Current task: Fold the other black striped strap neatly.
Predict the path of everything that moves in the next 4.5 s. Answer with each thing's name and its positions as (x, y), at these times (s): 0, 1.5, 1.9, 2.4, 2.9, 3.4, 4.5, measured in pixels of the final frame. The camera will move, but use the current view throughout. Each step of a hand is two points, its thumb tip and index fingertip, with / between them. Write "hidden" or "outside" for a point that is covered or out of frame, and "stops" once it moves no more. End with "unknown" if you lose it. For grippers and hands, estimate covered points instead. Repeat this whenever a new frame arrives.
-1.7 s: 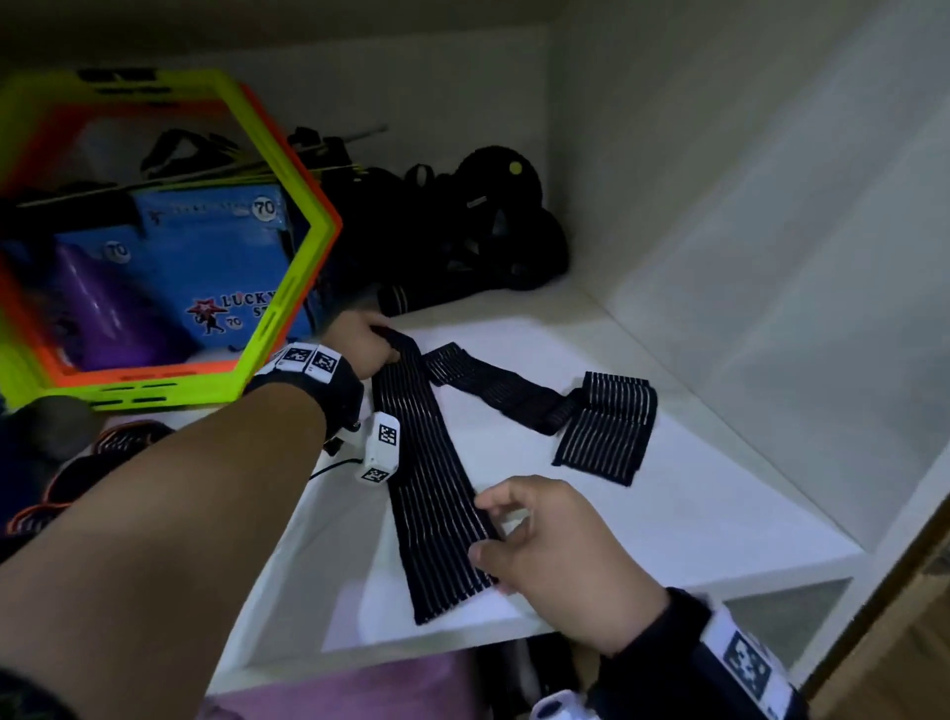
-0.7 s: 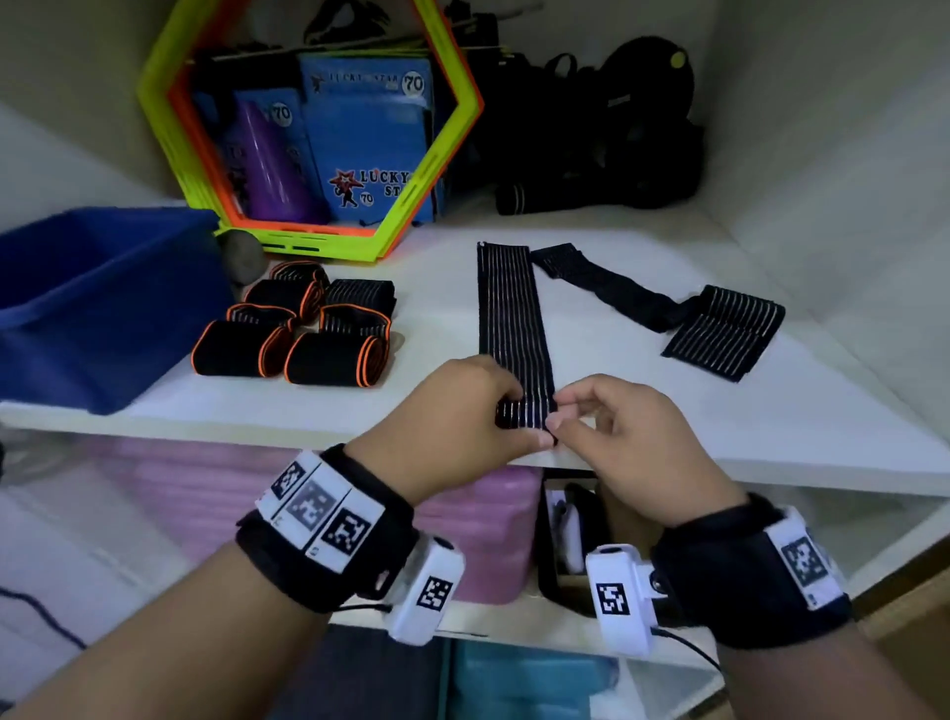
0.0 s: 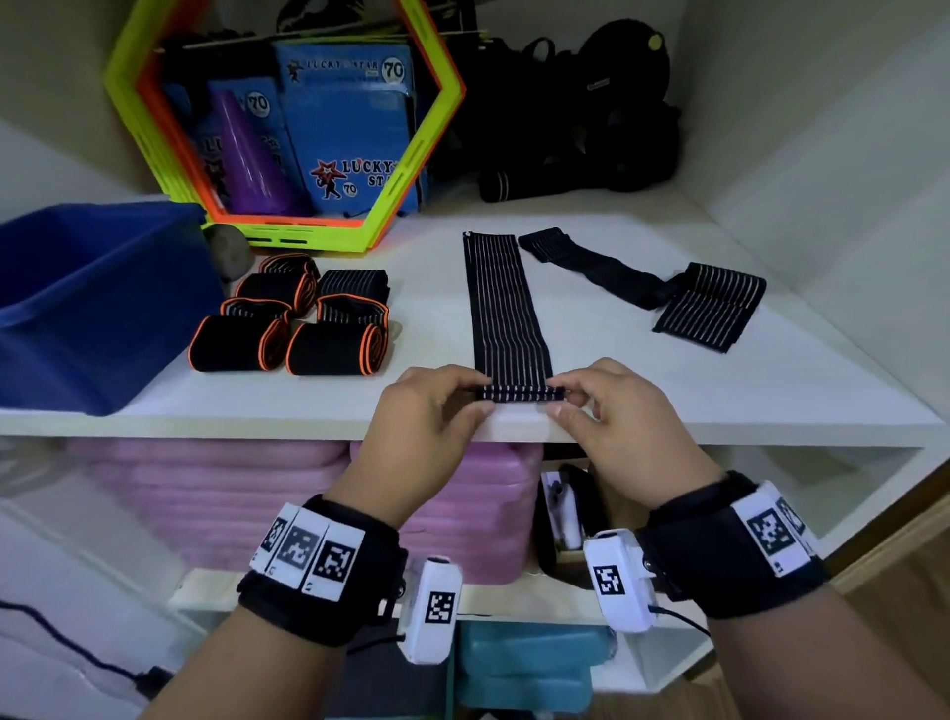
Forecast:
black striped strap: (505, 318) (506, 335) (509, 339) (503, 340) (502, 334) (509, 340) (501, 347)
left hand: (489, 404)/(489, 379) (499, 424)/(487, 382) (477, 384)/(475, 387) (473, 398)/(479, 352) (489, 422)/(486, 365) (469, 368)/(467, 358) (460, 371)/(473, 372)
right hand: (549, 404)/(546, 382) (531, 420)/(534, 382) (542, 381)/(564, 373) (531, 380)/(552, 365) (510, 390)/(532, 356) (542, 389)/(548, 399) (525, 375)/(518, 362)

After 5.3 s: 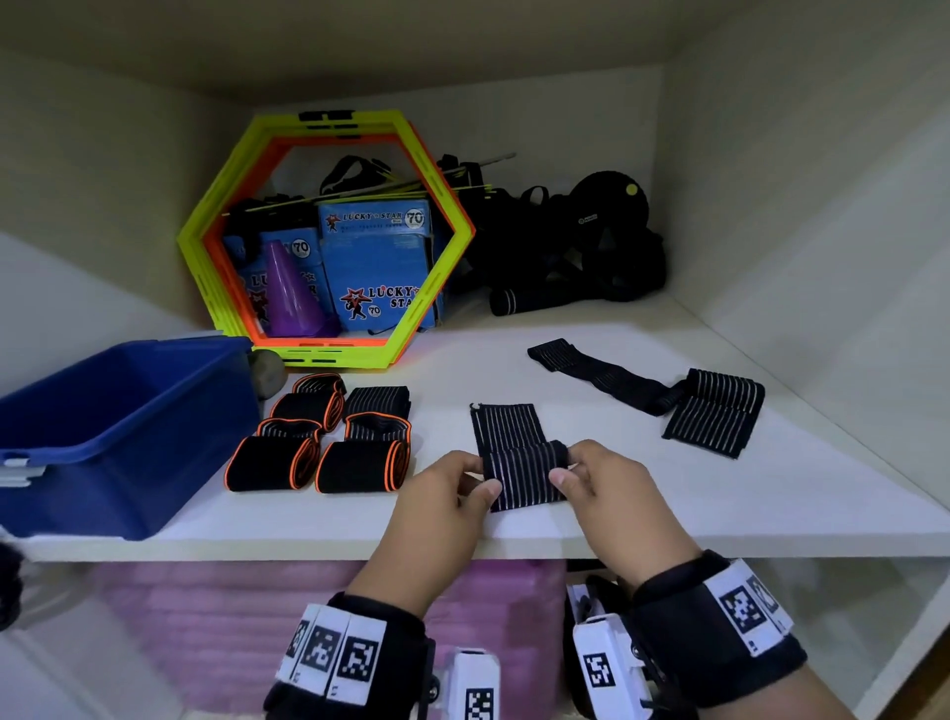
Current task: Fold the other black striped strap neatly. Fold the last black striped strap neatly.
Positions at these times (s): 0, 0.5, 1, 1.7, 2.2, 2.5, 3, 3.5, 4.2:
black striped strap: (518, 460) (524, 471) (523, 472) (520, 469) (527, 464) (525, 471) (525, 470) (485, 462) (435, 408)
left hand: (494, 478)/(491, 469) (493, 476)/(490, 467) (492, 475)/(488, 453) (496, 475)/(505, 467) (503, 465)/(491, 481) (505, 457)/(487, 486) (495, 455)/(488, 472) (465, 470)/(470, 469) (379, 466)/(377, 449)
right hand: (555, 470)/(561, 469) (554, 472)/(553, 469) (546, 475)/(552, 441) (537, 472)/(528, 453) (539, 473)/(558, 470) (542, 465)/(567, 446) (552, 474)/(554, 447) (518, 466)/(500, 454) (458, 416)/(466, 403)

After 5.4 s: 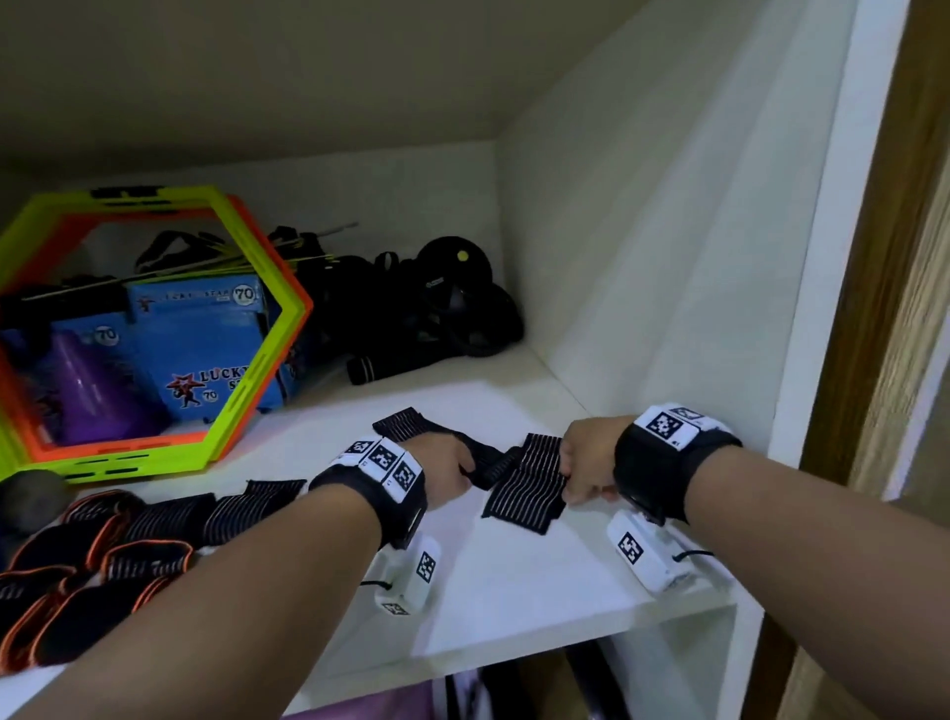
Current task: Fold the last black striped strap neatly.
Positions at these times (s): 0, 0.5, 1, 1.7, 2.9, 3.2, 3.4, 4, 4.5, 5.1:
black striped strap: (508, 469) (506, 480) (496, 487) (477, 500) (331, 488) (322, 487) (304, 485) (302, 496) (314, 474) (311, 413)
left hand: (466, 475)/(472, 468) (432, 460)/(419, 461) (384, 466)/(390, 460) (380, 497)/(374, 478) (368, 369)/(378, 353) (358, 372)/(368, 349) (348, 370)/(367, 345) (354, 362)/(372, 337) (365, 357)/(339, 317) (357, 278)/(359, 207)
right hand: (577, 498)/(576, 486) (554, 477)/(567, 465) (541, 542)/(548, 515) (530, 427)/(508, 448) (392, 390)/(384, 361) (391, 379)/(397, 361) (386, 374)/(389, 363) (380, 386)/(384, 372) (424, 347)/(429, 340) (442, 398)/(450, 387)

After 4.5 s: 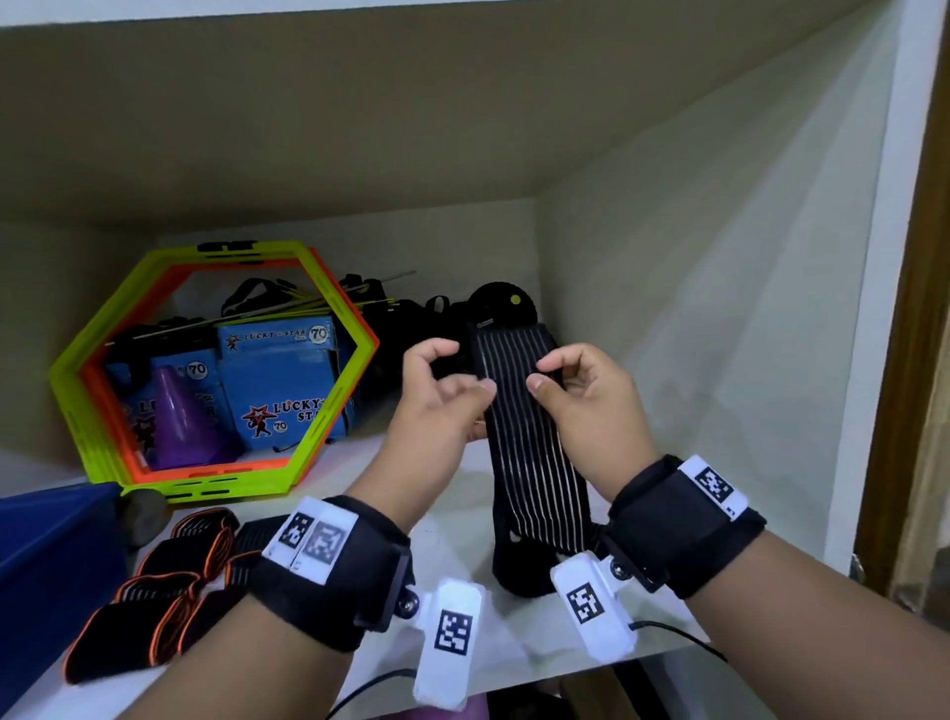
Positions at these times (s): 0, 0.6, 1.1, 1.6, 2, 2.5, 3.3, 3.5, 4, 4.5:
black striped strap: (531, 457) (514, 415) (514, 415) (517, 463) (517, 540) (517, 560) (511, 563) (510, 566) (499, 557) (490, 561)
left hand: (482, 384)/(462, 350) (470, 319)/(475, 262) (488, 290)/(494, 227) (454, 323)/(462, 280) (459, 401)/(475, 388) (479, 434)/(481, 433) outside/(518, 641) (495, 692)/(510, 645) (482, 621)/(474, 629) (487, 628)/(490, 636)
right hand: (530, 376)/(538, 370) (541, 420)/(554, 410) (532, 435)/(539, 419) (525, 542)/(522, 502) (560, 636)/(552, 596) (571, 586)/(569, 571) (559, 702)/(551, 622) (580, 666)/(551, 619) (548, 605)/(560, 614) (543, 610)/(535, 602)

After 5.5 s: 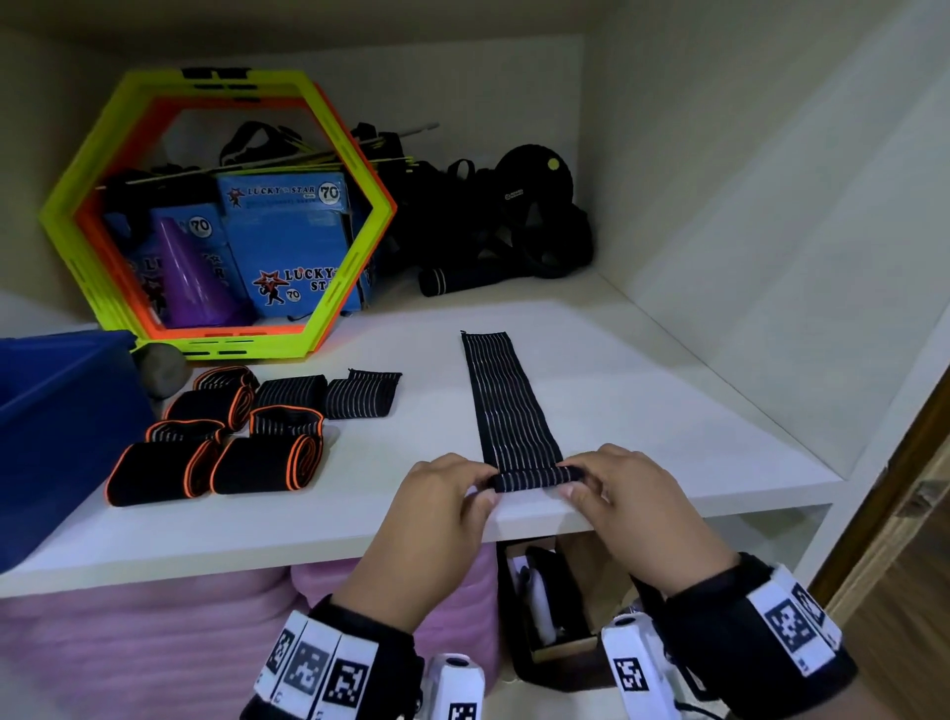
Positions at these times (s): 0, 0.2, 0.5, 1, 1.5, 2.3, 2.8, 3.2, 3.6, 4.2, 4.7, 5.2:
black striped strap: (511, 416) (511, 413) (515, 423) (517, 424) (517, 420) (511, 431) (515, 435) (512, 437) (521, 446) (519, 450) (522, 444) (525, 464)
left hand: (494, 493)/(504, 474) (492, 467)/(487, 495) (491, 455)/(462, 498) (495, 469)/(512, 477) (499, 491)/(477, 421) (485, 458)/(482, 467) (511, 491)/(499, 465) (489, 476)/(488, 446) (487, 467)/(476, 449) (492, 471)/(505, 466) (492, 464)/(477, 461) (512, 463)/(501, 480)
right hand: (558, 485)/(553, 470) (563, 464)/(590, 494) (558, 459)/(607, 493) (556, 467)/(547, 465) (548, 491)/(545, 416) (558, 457)/(554, 465) (533, 498)/(540, 448) (549, 447)/(585, 485) (543, 445)/(591, 495) (538, 458)/(538, 465) (549, 461)/(558, 447) (555, 450)/(557, 447)

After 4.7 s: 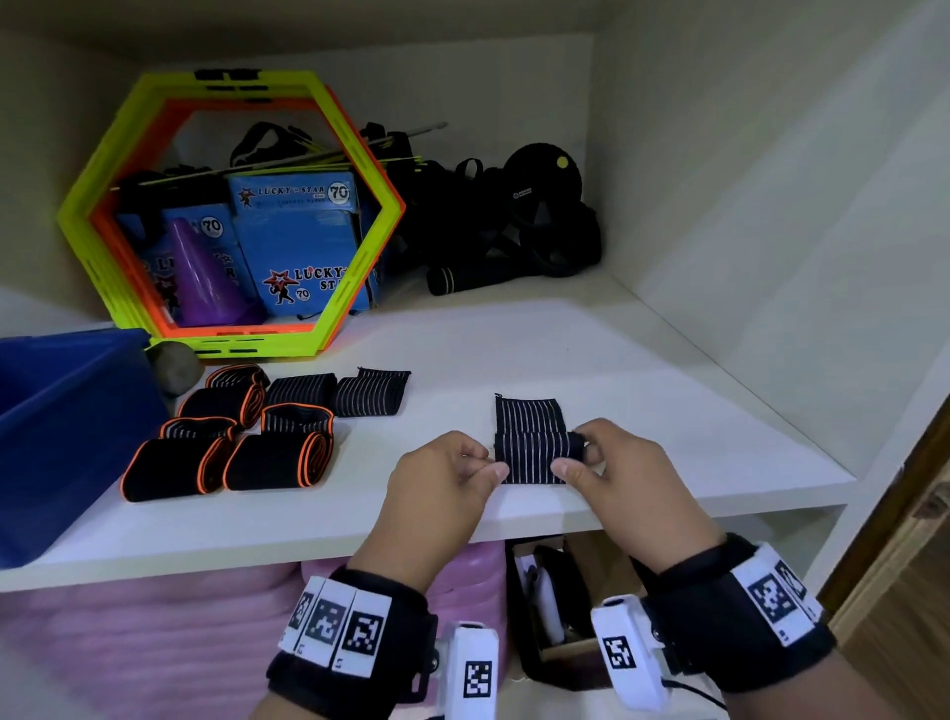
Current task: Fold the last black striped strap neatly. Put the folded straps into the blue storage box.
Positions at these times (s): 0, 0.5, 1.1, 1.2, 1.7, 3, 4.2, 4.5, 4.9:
black striped strap: (531, 442) (535, 462) (523, 457) (524, 456) (530, 455) (502, 460) (367, 454) (343, 457) (343, 457)
left hand: (502, 462)/(487, 459) (522, 462)/(510, 478) (520, 476)/(499, 501) (520, 480)/(498, 500) (527, 506)/(514, 436) (480, 498)/(476, 436) (326, 481)/(313, 459) (88, 539)/(72, 526) outside
right hand: (559, 459)/(568, 445) (565, 448)/(567, 445) (550, 458)/(568, 420) (550, 463)/(564, 419) (567, 488)/(534, 417) (520, 477)/(523, 454) (389, 433)/(405, 425) (313, 442)/(336, 450) (114, 490)/(144, 490)

